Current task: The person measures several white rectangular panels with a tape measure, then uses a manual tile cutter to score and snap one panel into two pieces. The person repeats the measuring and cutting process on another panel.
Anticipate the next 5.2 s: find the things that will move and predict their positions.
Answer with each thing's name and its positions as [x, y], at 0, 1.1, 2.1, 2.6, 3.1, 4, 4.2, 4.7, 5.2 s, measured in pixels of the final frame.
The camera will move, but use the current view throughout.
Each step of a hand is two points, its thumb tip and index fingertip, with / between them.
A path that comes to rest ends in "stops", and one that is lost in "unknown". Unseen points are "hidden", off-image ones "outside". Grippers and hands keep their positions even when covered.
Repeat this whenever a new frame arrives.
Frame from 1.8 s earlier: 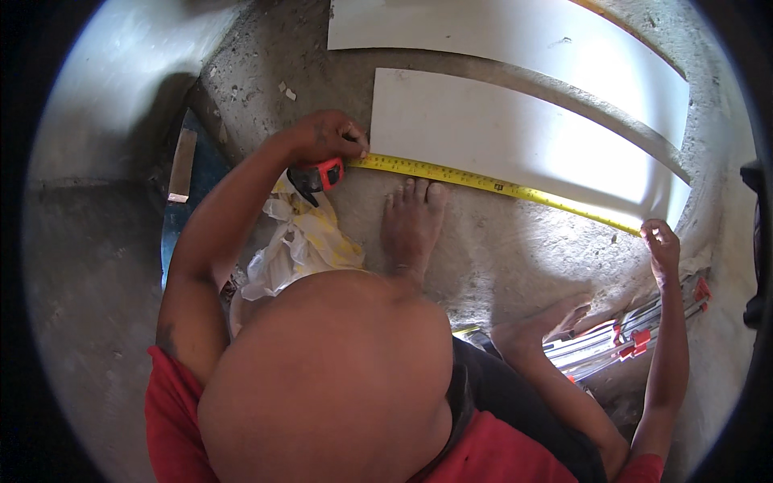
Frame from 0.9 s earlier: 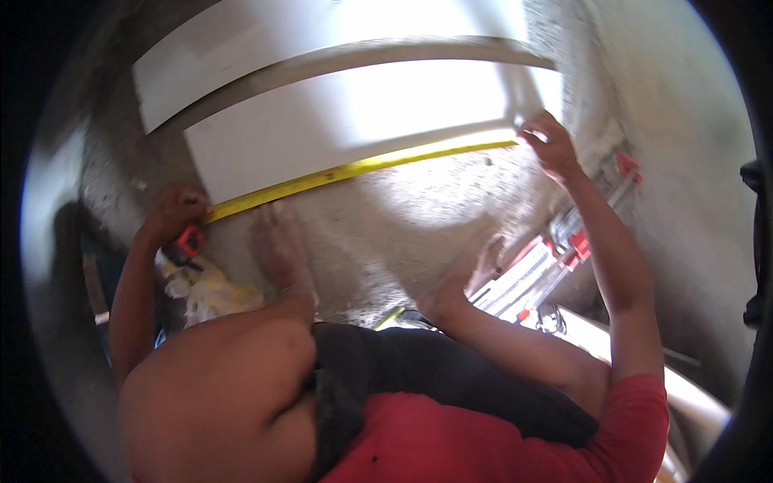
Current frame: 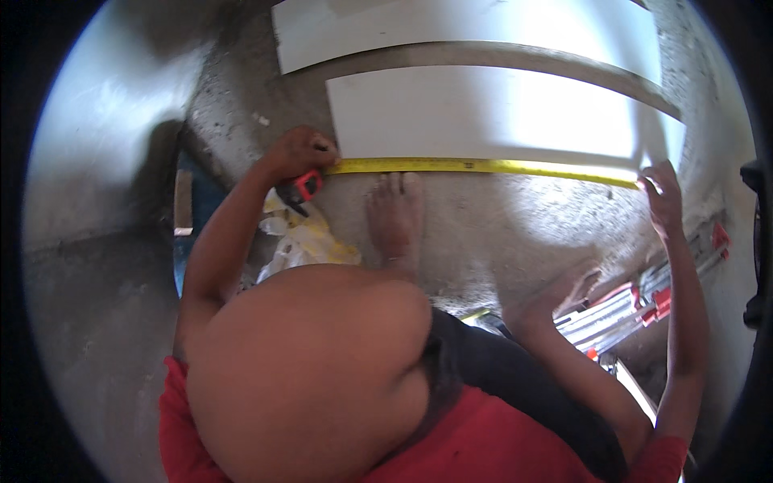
red tape measure with yellow blade: [304, 187] [306, 187] [313, 184] [285, 142] [292, 114] [294, 112] [290, 111] stops
left hand: [330, 160]/[328, 159] [331, 161]/[331, 159] [321, 158]/[321, 151] [317, 119]/[320, 117] [323, 86]/[325, 91] [323, 87]/[323, 87] [315, 90]/[309, 95] stops
right hand: [642, 181]/[645, 177] [644, 181]/[646, 177] [642, 159]/[644, 155] [664, 129]/[666, 126] [659, 113]/[660, 112] [658, 114]/[658, 111] [654, 114]/[656, 112] [648, 117]/[649, 115] [651, 89]/[652, 83]

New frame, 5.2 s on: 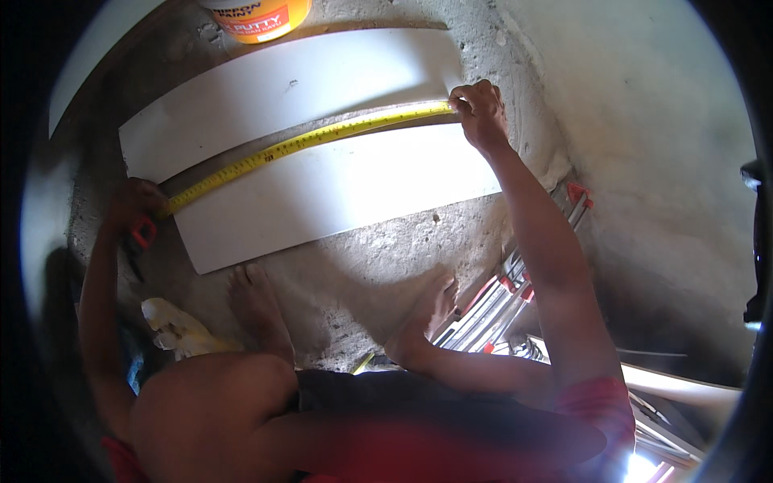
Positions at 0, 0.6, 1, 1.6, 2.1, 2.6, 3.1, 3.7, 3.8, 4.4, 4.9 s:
red tape measure with yellow blade: [143, 233] [115, 235] [118, 226] [120, 299] [111, 261] [119, 226] [119, 222] [109, 225] stops
left hand: [158, 205]/[159, 209] [135, 204]/[136, 201] [134, 209]/[137, 210] [144, 279]/[150, 280] [138, 243]/[144, 238] [137, 200]/[141, 196] [136, 196]/[139, 194] [130, 199]/[132, 200] [130, 200]/[131, 201] [131, 206]/[133, 204] [128, 207]/[132, 207]
right hand: [458, 103]/[456, 97] [446, 79]/[446, 80] [424, 95]/[425, 94] [439, 213]/[438, 214] [445, 146]/[445, 144] [430, 94]/[431, 91] [429, 98]/[433, 97] [419, 99]/[421, 98] [417, 93]/[419, 94] [417, 90]/[419, 91] [416, 94]/[418, 98]

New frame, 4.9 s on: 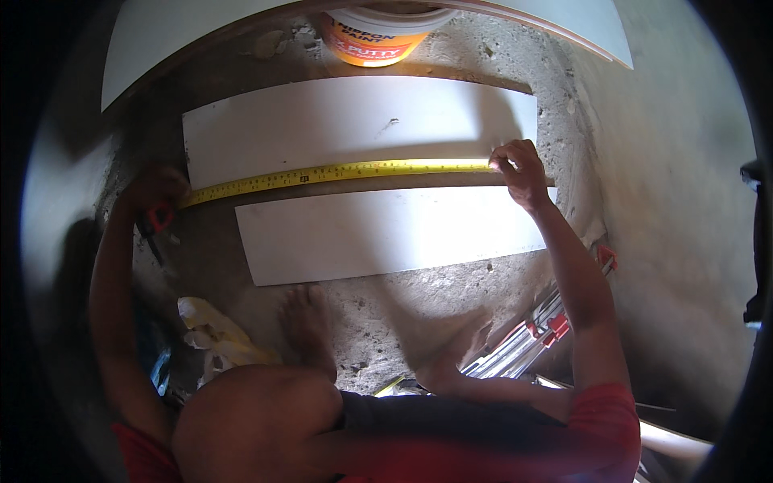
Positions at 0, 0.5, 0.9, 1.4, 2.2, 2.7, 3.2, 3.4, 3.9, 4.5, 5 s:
red tape measure with yellow blade: [157, 217] [146, 168] [156, 147] [157, 143] [149, 145] [146, 152] [142, 163] [143, 239] [173, 293] [175, 281] [176, 273]
left hand: [177, 195]/[180, 196] [169, 140]/[172, 146] [178, 118]/[183, 120] [180, 117]/[184, 118] [305, 301]/[301, 292] [317, 298]/[310, 296] [196, 219]/[207, 200] [162, 224]/[186, 194] [190, 303]/[225, 256] [178, 270]/[184, 233] [168, 214]/[173, 184]
right hand: [495, 152]/[497, 156] [504, 96]/[506, 96] [504, 91]/[507, 93] [505, 90]/[507, 93] [493, 81]/[495, 81] [494, 81]/[495, 82] [501, 81]/[502, 81] [512, 125]/[512, 125] [347, 197]/[352, 176] [527, 299]/[535, 287] [539, 277]/[548, 267]

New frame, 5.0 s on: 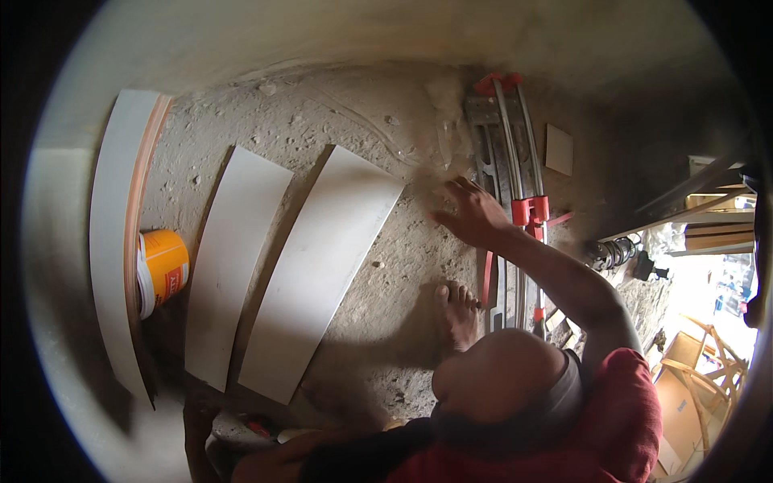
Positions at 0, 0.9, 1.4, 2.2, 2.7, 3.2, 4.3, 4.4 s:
white rectangular tile panel: [316, 268] [308, 269] [314, 267] [304, 261] [347, 229] [372, 200] [413, 172] [413, 174]
left hand: [218, 409]/[208, 396] [236, 383]/[249, 374] [216, 397]/[233, 393] [185, 400]/[187, 413] [162, 332]/[179, 324] [179, 256]/[191, 255] [233, 191]/[230, 195] [234, 192]/[231, 195]
right hand: [433, 215]/[440, 188] [372, 196]/[387, 169] [389, 179]/[407, 169] [368, 300]/[333, 280] [412, 289]/[380, 264] [431, 260]/[408, 225] [534, 180]/[532, 181] [532, 181]/[529, 182]

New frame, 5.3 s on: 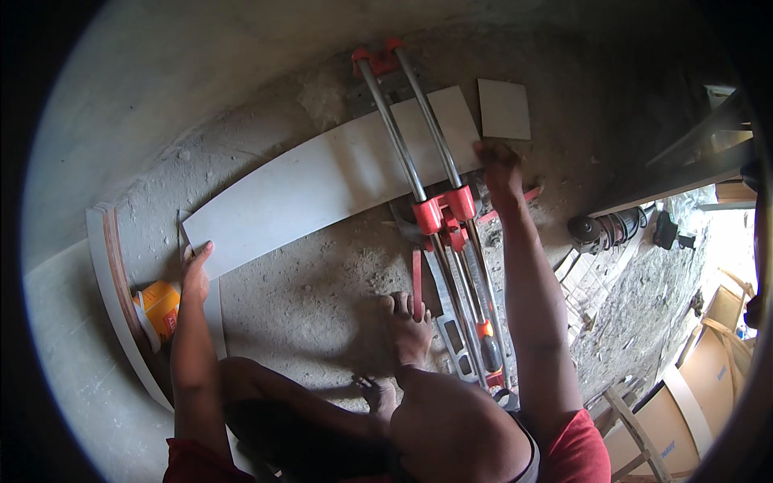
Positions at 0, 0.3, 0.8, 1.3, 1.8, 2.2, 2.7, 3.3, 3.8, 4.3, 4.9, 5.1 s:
white rectangular tile panel: [333, 176] [334, 176] [334, 175] [335, 176] [335, 175] [335, 173] [333, 174] [334, 169] [330, 164] [326, 157] [334, 160] [332, 162]
red and steel manual tile cutter: [444, 211] [444, 211] [444, 211] [444, 211] [444, 211] [444, 211] [444, 211] [444, 211] [444, 211] [444, 211] [442, 208] [433, 188]
left hand: [208, 244]/[202, 238] [208, 245]/[201, 238] [211, 243]/[200, 240] [211, 243]/[201, 240] [212, 242]/[201, 239] [215, 240]/[200, 239] [217, 239]/[201, 238] [217, 238]/[204, 236] stops
right hand: [477, 148]/[475, 148] [475, 146]/[475, 146] [474, 146]/[474, 147] [474, 146]/[474, 146] [472, 144]/[474, 144] [473, 141]/[474, 143] [516, 324]/[532, 311] [484, 386]/[506, 369] [479, 382]/[499, 368] [479, 373]/[514, 345] [491, 362]/[515, 328] [495, 349]/[517, 314]

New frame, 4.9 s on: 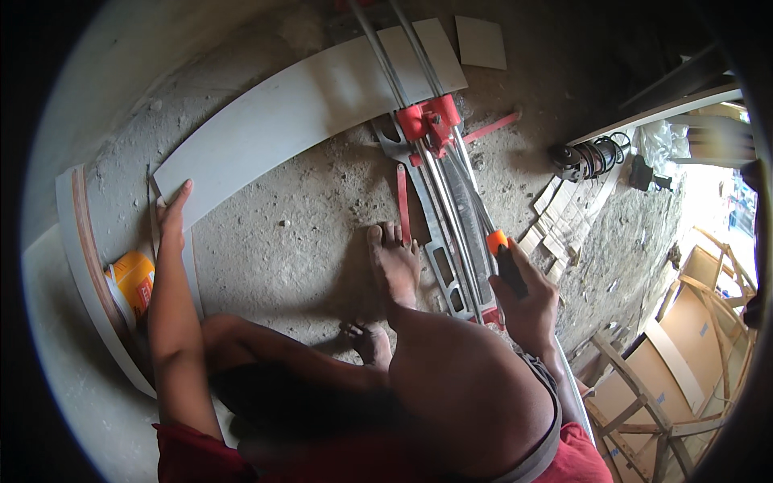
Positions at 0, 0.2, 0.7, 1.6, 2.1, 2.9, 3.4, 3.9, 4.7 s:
red and steel manual tile cutter: [428, 120] [419, 98] [413, 83] [411, 78] stops
right hand: [493, 278]/[512, 240] [496, 259]/[515, 221] [496, 236]/[513, 202] [493, 228]/[501, 198] [486, 231]/[492, 205] [490, 232]/[497, 208] [485, 230]/[491, 204] [486, 226]/[493, 200] [491, 229]/[497, 206]

